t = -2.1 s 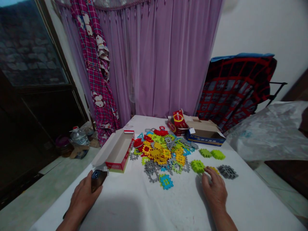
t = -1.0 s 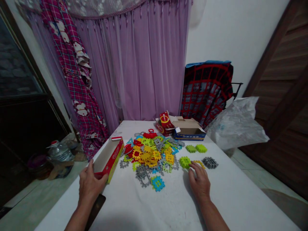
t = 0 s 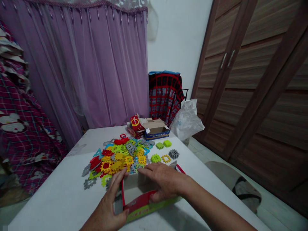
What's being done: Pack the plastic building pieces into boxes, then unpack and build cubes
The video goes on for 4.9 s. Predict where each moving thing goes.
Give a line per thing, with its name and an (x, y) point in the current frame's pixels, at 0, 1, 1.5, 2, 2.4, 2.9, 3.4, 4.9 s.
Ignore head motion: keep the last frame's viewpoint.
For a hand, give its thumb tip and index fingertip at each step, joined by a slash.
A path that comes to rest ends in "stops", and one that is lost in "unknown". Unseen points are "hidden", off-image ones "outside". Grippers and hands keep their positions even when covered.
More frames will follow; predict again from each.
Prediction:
red and green cardboard box: (149, 191) (207, 195) (204, 191) (206, 186) (211, 187) (209, 198) (214, 199) (218, 185)
left hand: (120, 207)/(124, 171) (110, 190)/(104, 175) (109, 193)/(105, 178) (106, 190)/(102, 179) (106, 191)/(104, 179) (106, 190)/(104, 178) (107, 191)/(104, 179) (117, 169)/(116, 165)
right hand: (152, 203)/(138, 171) (167, 178)/(165, 175) (177, 184)/(175, 184) (185, 183)/(184, 183) (184, 181)/(181, 172) (189, 186)/(183, 173) (198, 188)/(189, 175) (176, 173)/(172, 168)

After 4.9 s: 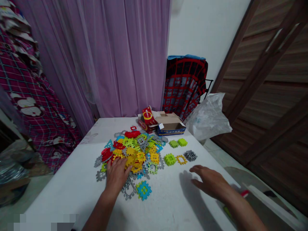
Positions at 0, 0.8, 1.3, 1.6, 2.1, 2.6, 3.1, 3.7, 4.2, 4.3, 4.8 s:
lime green window piece: hidden hidden (152, 144) (152, 143) (153, 145) (149, 159) (151, 161) (150, 164) (150, 163) (152, 163) (163, 211)
blue square piece with green center: (143, 190) (144, 189) (139, 176) (138, 175) stops
left hand: (128, 165)/(127, 159) (144, 196)/(143, 173) (139, 181)/(138, 167) (138, 180)/(139, 167) (135, 176)/(137, 166) (144, 163)/(144, 165) (148, 164)/(146, 166) (147, 162)/(144, 165) (149, 162)/(147, 165) (150, 162)/(147, 162) (142, 170)/(140, 169)
right hand: (195, 180)/(189, 172) (156, 180)/(151, 176) (155, 142)/(156, 141) (156, 143)/(155, 141) (157, 142)/(157, 146) (150, 156)/(150, 158) (153, 158)/(151, 156) (152, 171)/(149, 156) (153, 170)/(149, 157) (157, 163)/(154, 156) (177, 138)/(175, 139)

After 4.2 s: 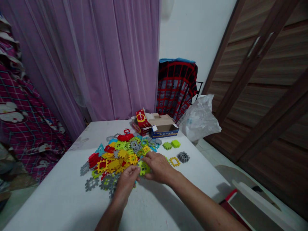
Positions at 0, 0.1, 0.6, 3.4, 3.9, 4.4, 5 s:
lime green window piece: (143, 167) (145, 168) (157, 217) stops
left hand: (141, 167)/(139, 170) (142, 167)/(140, 167) (135, 175)/(133, 174) (133, 188)/(138, 182) (133, 187)/(137, 181) stops
right hand: (146, 175)/(142, 162) (150, 168)/(147, 160) (170, 140)/(168, 142) unknown

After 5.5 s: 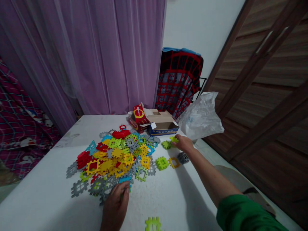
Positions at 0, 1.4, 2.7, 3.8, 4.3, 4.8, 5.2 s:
right hand: (173, 143)/(175, 139) (175, 146)/(176, 139) (168, 131)/(168, 124) (178, 142)/(175, 142) stops

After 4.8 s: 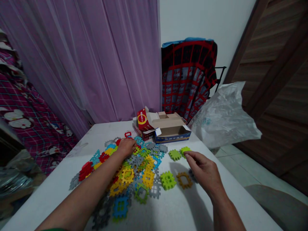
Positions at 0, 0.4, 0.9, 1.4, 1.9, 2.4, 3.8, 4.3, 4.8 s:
lime green window piece: hidden hidden (140, 161) (147, 174) (144, 176) (140, 176) (163, 185) stops
left hand: (136, 148)/(135, 143) (138, 149)/(137, 143) (129, 162)/(134, 160) (137, 176)/(144, 175) (142, 173)/(141, 169) (141, 171)/(140, 170) (108, 219)/(107, 203) stops
right hand: (186, 156)/(183, 155) (184, 156)/(181, 155) (163, 160)/(161, 159) (151, 168)/(151, 163) (151, 168)/(152, 163) (149, 183)/(147, 164) (176, 188)/(166, 169) (177, 191)/(165, 168) (175, 186)/(166, 165)

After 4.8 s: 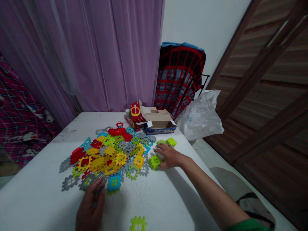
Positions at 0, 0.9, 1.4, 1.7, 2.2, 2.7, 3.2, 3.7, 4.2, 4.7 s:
lime green window piece: hidden hidden hidden hidden hidden hidden (127, 161) (137, 167) (136, 168) (140, 171)
left hand: (104, 190)/(101, 180) (105, 191)/(103, 182) (103, 189)/(104, 180) (103, 184)/(106, 176) (102, 150)/(104, 147) unknown
right hand: (160, 166)/(154, 151) (169, 146)/(170, 135) (171, 145)/(172, 136) (166, 147)/(164, 141) (159, 159)/(155, 156) (168, 155)/(165, 152) (144, 167)/(142, 156) (137, 176)/(138, 162) (141, 178)/(137, 163) (142, 180)/(138, 164)

